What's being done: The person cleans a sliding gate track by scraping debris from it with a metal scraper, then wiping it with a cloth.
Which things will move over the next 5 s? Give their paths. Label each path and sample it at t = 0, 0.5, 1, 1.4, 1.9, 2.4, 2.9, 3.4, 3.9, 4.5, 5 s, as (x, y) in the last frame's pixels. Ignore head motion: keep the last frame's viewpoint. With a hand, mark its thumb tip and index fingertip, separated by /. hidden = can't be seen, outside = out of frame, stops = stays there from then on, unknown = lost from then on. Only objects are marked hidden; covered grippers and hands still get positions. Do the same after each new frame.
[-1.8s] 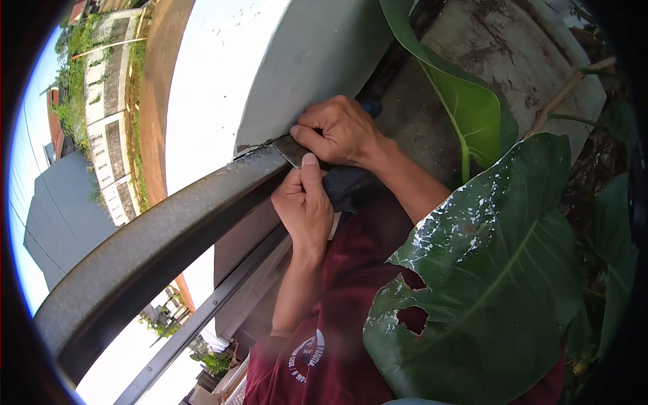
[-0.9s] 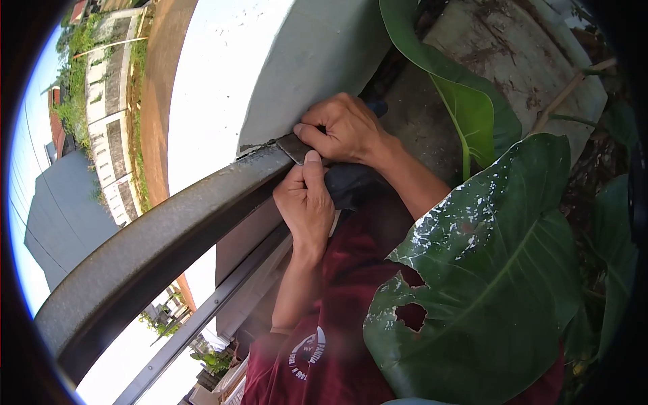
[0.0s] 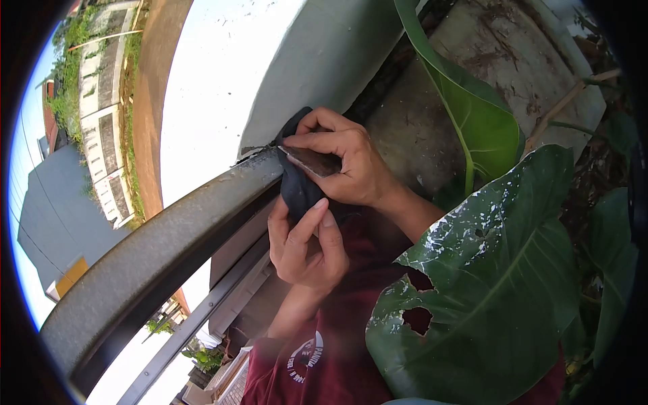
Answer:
metal scraper with black and blue handle: (320, 162) (327, 152) (350, 139) (339, 139) (344, 146) (325, 176) (323, 171) (352, 126) (390, 93) (363, 122) (351, 145)
dark grey cloth with red stripes: (299, 182) (310, 172) (327, 165) (329, 184) (314, 182) (299, 200) (308, 190) (352, 148) (376, 123) (355, 145) (314, 178)
left hand: (325, 210)/(319, 198) (334, 202)/(333, 189) (333, 193)/(321, 175) (326, 193)/(315, 178) (329, 221)/(315, 210) (331, 229)/(319, 222) (330, 217)/(329, 211) (363, 162)/(366, 153) (386, 158)/(392, 144) (365, 168)/(368, 162) (321, 224)/(326, 219)
right hand: (303, 160)/(291, 140) (314, 161)/(300, 134) (331, 136)/(328, 133) (311, 135)/(319, 135) (306, 155)/(298, 137) (293, 163)/(285, 148) (304, 166)/(294, 142) (360, 133)/(352, 117) (381, 106)/(379, 103) (360, 132)/(355, 116) (325, 155)/(327, 126)

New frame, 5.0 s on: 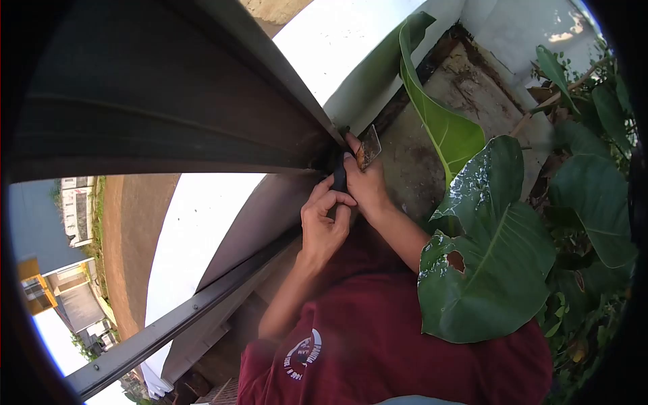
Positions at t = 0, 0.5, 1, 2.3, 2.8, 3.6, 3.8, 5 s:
metal scraper with black and blue handle: (367, 151) (354, 219) (362, 200) (322, 319) (325, 280) (361, 52) (330, 60) outside
dark grey cloth with red stripes: (338, 170) (309, 213) (338, 229) (292, 269) (272, 250) (260, 204) (265, 194) (270, 189)
left hand: (343, 206)/(350, 199) (317, 251)/(320, 251) (330, 240)/(336, 232) (281, 255)/(274, 248) (276, 257)/(270, 229) (260, 217)/(263, 214) (263, 211)/(266, 207) (268, 202)/(273, 203)
right hand: (347, 155)/(347, 137) (326, 201)/(324, 171) (348, 209)/(347, 190) (287, 304)/(292, 297) (315, 311)/(301, 262) (355, 48)/(363, 51) (347, 56)/(314, 53) outside

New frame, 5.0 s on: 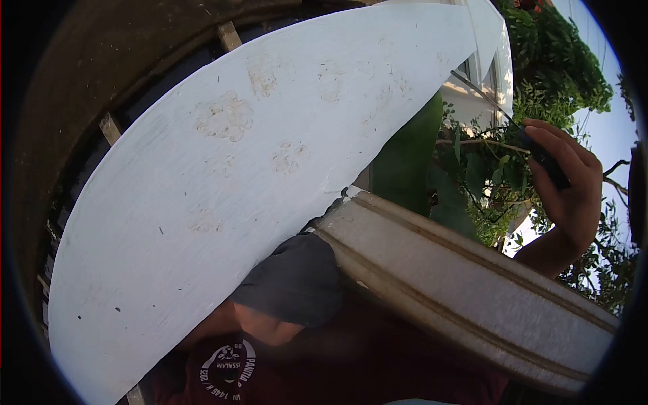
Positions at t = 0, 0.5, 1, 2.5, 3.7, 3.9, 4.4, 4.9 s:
metal scraper with black and blue handle: (518, 132) (499, 149) (493, 189) (484, 157) (471, 174) (450, 159) (462, 172) (444, 183)
dark grey cloth with red stripes: (294, 279) (314, 272) (310, 274) (325, 281) stops
left hand: (335, 312)/(329, 307) (344, 309)/(335, 306) (346, 313)/(338, 309) (349, 323)/(335, 318) (345, 324)/(328, 319) (343, 328)/(328, 322) (342, 332)/(325, 323) (331, 345)/(321, 333)
right hand: (546, 165)/(532, 130) (529, 198)/(546, 164) (563, 260)/(585, 142) (592, 190)/(593, 70) (589, 179)/(578, 69) (545, 152)/(540, 61) (583, 179)/(571, 89) (556, 218)/(609, 108)

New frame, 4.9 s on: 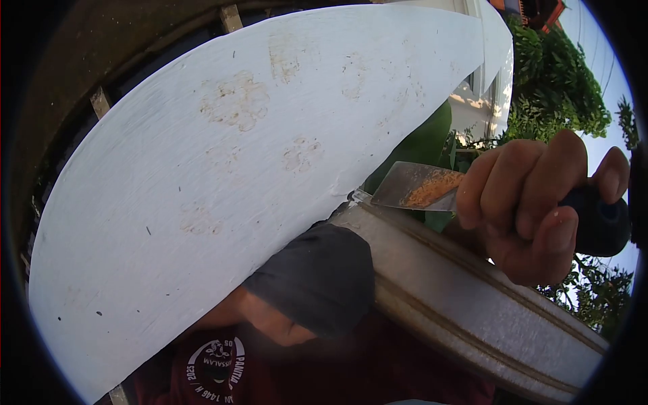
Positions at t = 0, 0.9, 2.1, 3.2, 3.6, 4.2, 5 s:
metal scraper with black and blue handle: (476, 196) (487, 240) (461, 177) (502, 204) (498, 171) (491, 172) (444, 218)
dark grey cloth with red stripes: (318, 277) (318, 276) (309, 272) (312, 267) (393, 175) (360, 152) (385, 165)
left hand: (325, 344)/(314, 330) (345, 297)/(347, 294) (331, 288)/(342, 281) (326, 288)/(341, 266) (364, 224)/(374, 168) (374, 191)/(363, 161) (393, 189)/(363, 167)
right hand: (567, 239)/(623, 159) (466, 398)/(573, 270) (588, 183)/(566, 114) (598, 227)/(602, 190) (556, 155)/(559, 145) (484, 153)/(492, 152) (481, 202)/(484, 199)

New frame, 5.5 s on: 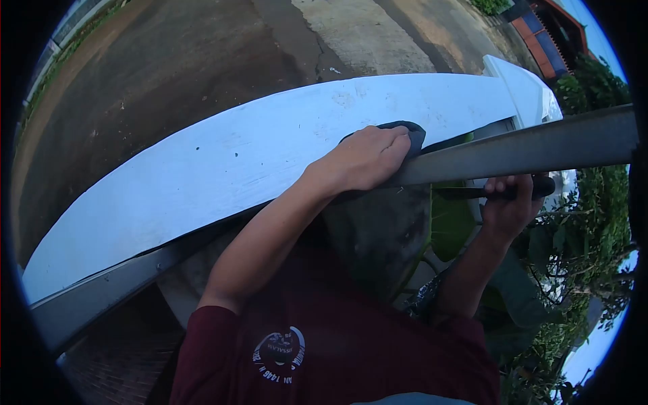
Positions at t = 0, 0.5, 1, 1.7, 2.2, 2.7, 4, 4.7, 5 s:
metal scraper with black and blue handle: (490, 191) (489, 171) (487, 150) (443, 90) (433, 91) (428, 88) (429, 76) (439, 81) (445, 88)
dark grey cloth with red stripes: (407, 137) (407, 131) (385, 133) (363, 150) (364, 152) (368, 158) (380, 153) (381, 167) (381, 165)
left hand: (404, 137)/(399, 149) (410, 135)/(404, 147) (383, 147)/(384, 137) (375, 157)/(373, 145) (369, 157)/(367, 159) (370, 162)/(366, 165) (385, 158)/(386, 157) (365, 178)/(371, 177) (357, 181)/(369, 174)
right hand: (523, 165)/(530, 168) (539, 172)/(531, 150) (550, 137)/(532, 104) (472, 55)/(445, 38) (437, 70)/(440, 43) (433, 71)/(439, 42) (440, 80)/(444, 20) (463, 57)/(455, 29) (462, 66)/(458, 38)

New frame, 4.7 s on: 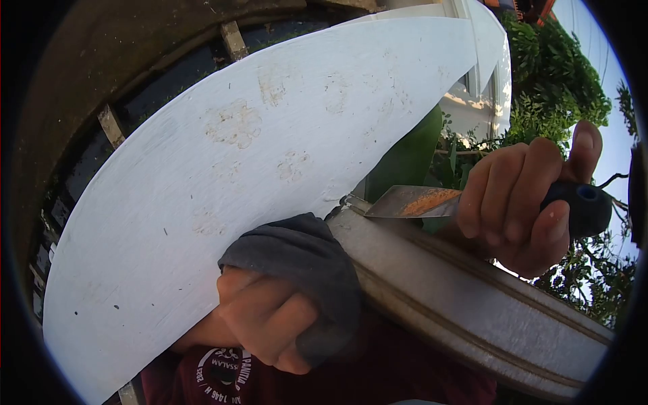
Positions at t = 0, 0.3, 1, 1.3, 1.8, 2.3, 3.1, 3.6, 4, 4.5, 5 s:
metal scraper with black and blue handle: (476, 205) (471, 187) (490, 206) (476, 186) (469, 181) (478, 214) (473, 170) (476, 196) (481, 188) (480, 191) (484, 201)
dark grey cloth with red stripes: (312, 269) (311, 264) (292, 269) (392, 177) (394, 161) (298, 256) (318, 233) (318, 232) (303, 230) (402, 178) (393, 208)
left hand: (295, 313)/(300, 292) (289, 335)/(298, 298) (324, 314)/(339, 247) (388, 202)/(393, 155) (407, 195)/(379, 159) (307, 294)/(306, 236) (313, 265)/(309, 202) (317, 261)/(319, 204) (303, 250)/(292, 189) (420, 222)/(396, 172) (404, 249)/(391, 215)
right hand: (560, 226)/(589, 114) (532, 173)/(552, 80) (564, 205)/(581, 144) (513, 171)/(525, 136) (507, 164)/(517, 132) (575, 213)/(592, 151) (575, 185)/(542, 70) (553, 276)/(567, 206) (570, 233)/(560, 190) (555, 227)/(549, 197) (553, 240)/(550, 205)

